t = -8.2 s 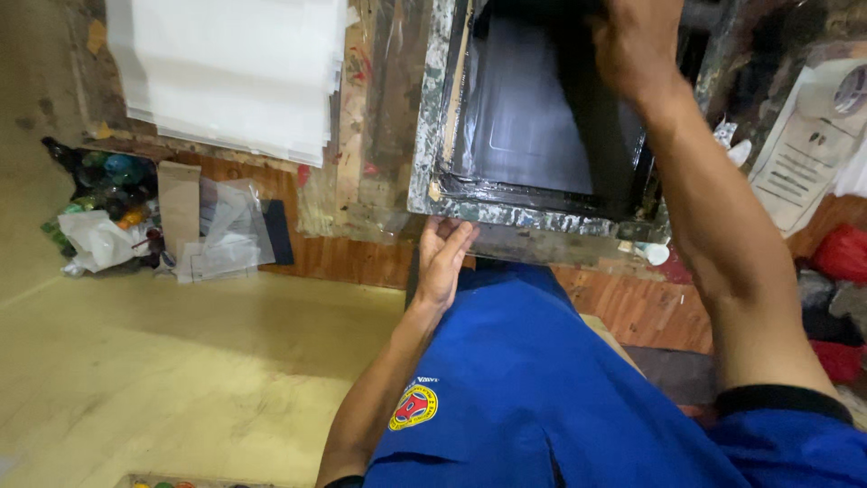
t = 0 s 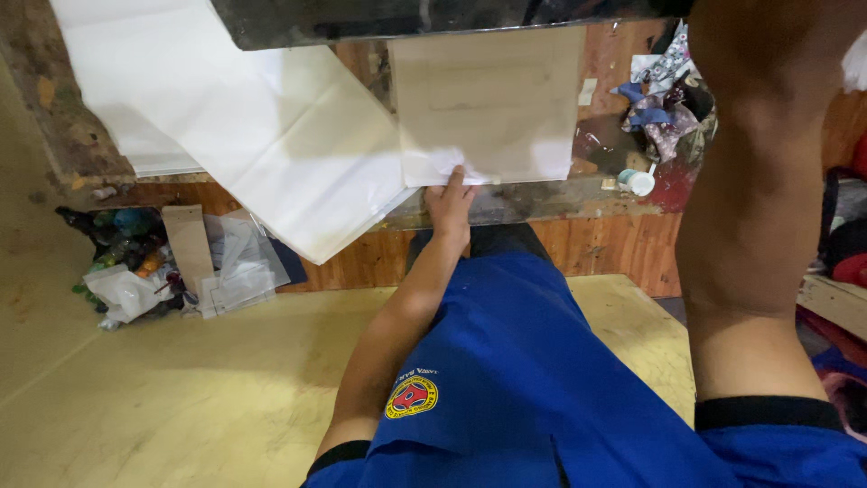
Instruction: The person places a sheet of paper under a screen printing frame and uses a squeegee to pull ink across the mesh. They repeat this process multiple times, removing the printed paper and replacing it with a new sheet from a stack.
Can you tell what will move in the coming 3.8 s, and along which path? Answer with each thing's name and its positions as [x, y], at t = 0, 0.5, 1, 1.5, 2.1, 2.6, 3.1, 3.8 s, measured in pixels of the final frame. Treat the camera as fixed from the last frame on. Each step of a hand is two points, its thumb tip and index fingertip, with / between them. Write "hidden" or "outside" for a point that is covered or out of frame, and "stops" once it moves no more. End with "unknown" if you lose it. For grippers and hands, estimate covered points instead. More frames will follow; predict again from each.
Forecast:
ink-stained squeegee: hidden hidden hidden hidden [581, 54] outside [503, 56] [492, 138]
screen printing frame: hidden hidden [453, 19] [444, 36] [525, 18] [498, 37] [478, 52] [481, 68]
left hand: [462, 166]/[455, 165] [466, 164]/[442, 137] [509, 119]/[480, 59] [519, 124]/[497, 67] [466, 201]/[444, 191] [435, 207]/[417, 193] [431, 201]/[415, 191] [426, 187]/[419, 187]

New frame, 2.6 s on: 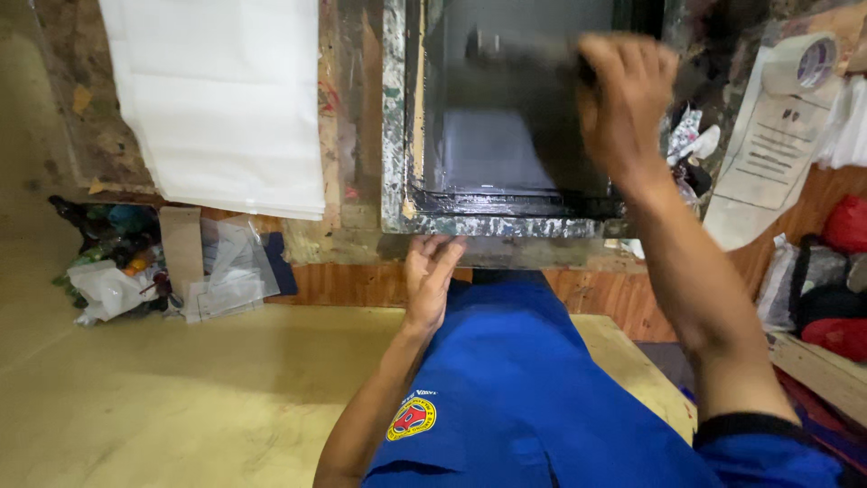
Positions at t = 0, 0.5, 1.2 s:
ink-stained squeegee: [562, 57] [541, 122] [519, 191]
screen printing frame: [535, 102] [513, 110] [512, 123]
left hand: [458, 249]/[441, 233] [453, 241]/[437, 229] [446, 226]/[438, 224]

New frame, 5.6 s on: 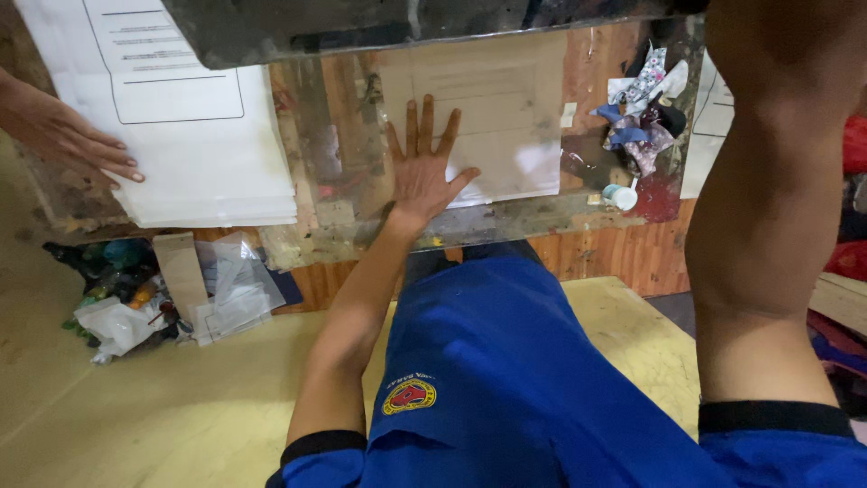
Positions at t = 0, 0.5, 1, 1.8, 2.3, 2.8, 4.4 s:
ink-stained squeegee: hidden hidden [576, 51] [481, 74] [469, 43] [459, 14] hidden
left hand: [479, 172]/[459, 112] [483, 173]/[459, 113] [483, 206]/[442, 149] [417, 234]/[410, 220] [415, 226]/[409, 217] [412, 223]/[408, 215] [404, 222]/[410, 221]

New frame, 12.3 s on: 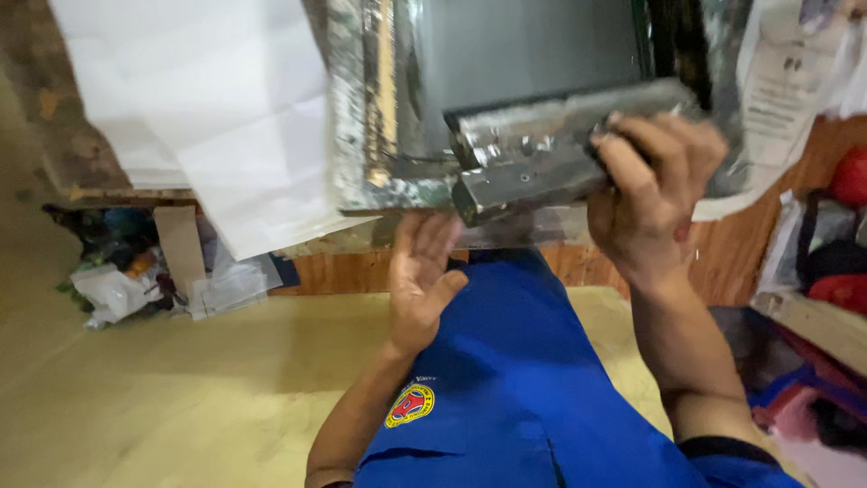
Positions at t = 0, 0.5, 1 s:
screen printing frame: [528, 75] [484, 74] [478, 97]
left hand: [457, 268]/[419, 214] [428, 223]/[420, 213] [430, 213]/[419, 205]
right hand: [628, 150]/[604, 137] outside unknown

